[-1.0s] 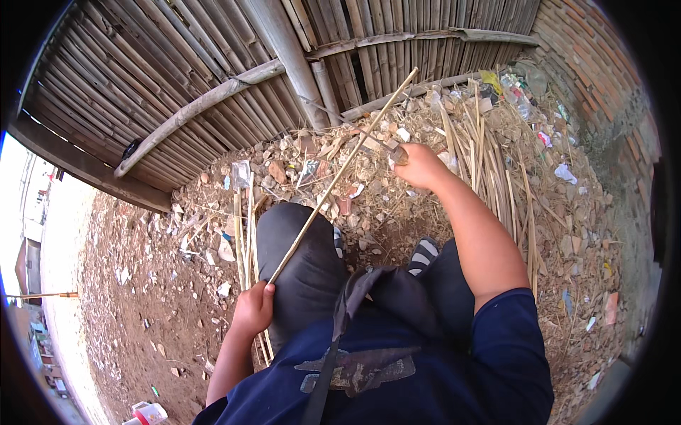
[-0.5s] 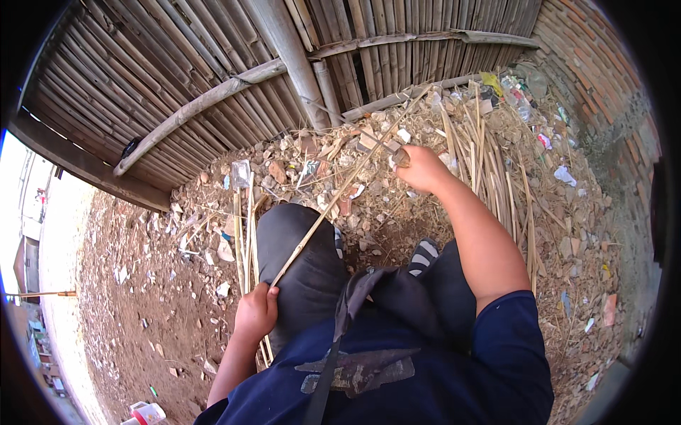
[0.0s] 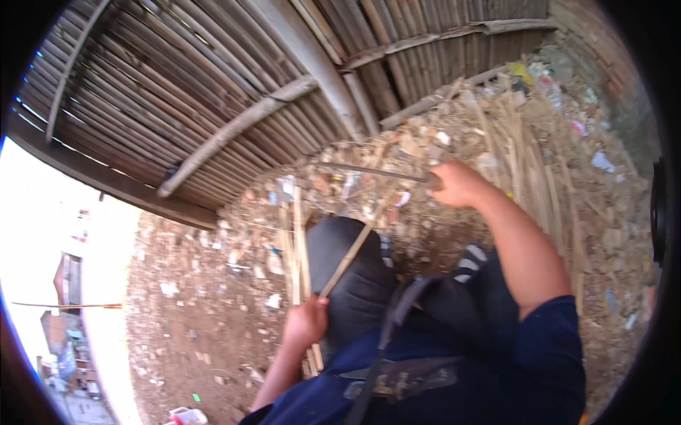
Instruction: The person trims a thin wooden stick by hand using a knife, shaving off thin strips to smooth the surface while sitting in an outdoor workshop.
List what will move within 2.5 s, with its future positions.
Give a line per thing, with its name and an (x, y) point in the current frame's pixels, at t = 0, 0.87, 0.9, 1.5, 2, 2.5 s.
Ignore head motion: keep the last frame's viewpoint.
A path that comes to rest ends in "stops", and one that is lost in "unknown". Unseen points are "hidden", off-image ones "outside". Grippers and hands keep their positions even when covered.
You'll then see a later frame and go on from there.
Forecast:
thin wooden stick: (373, 220) (397, 185) (396, 185) (391, 190) (395, 191) (390, 188)
long-bladed knife: (379, 173) (373, 192) (371, 191) (412, 178) (415, 150) (396, 151)

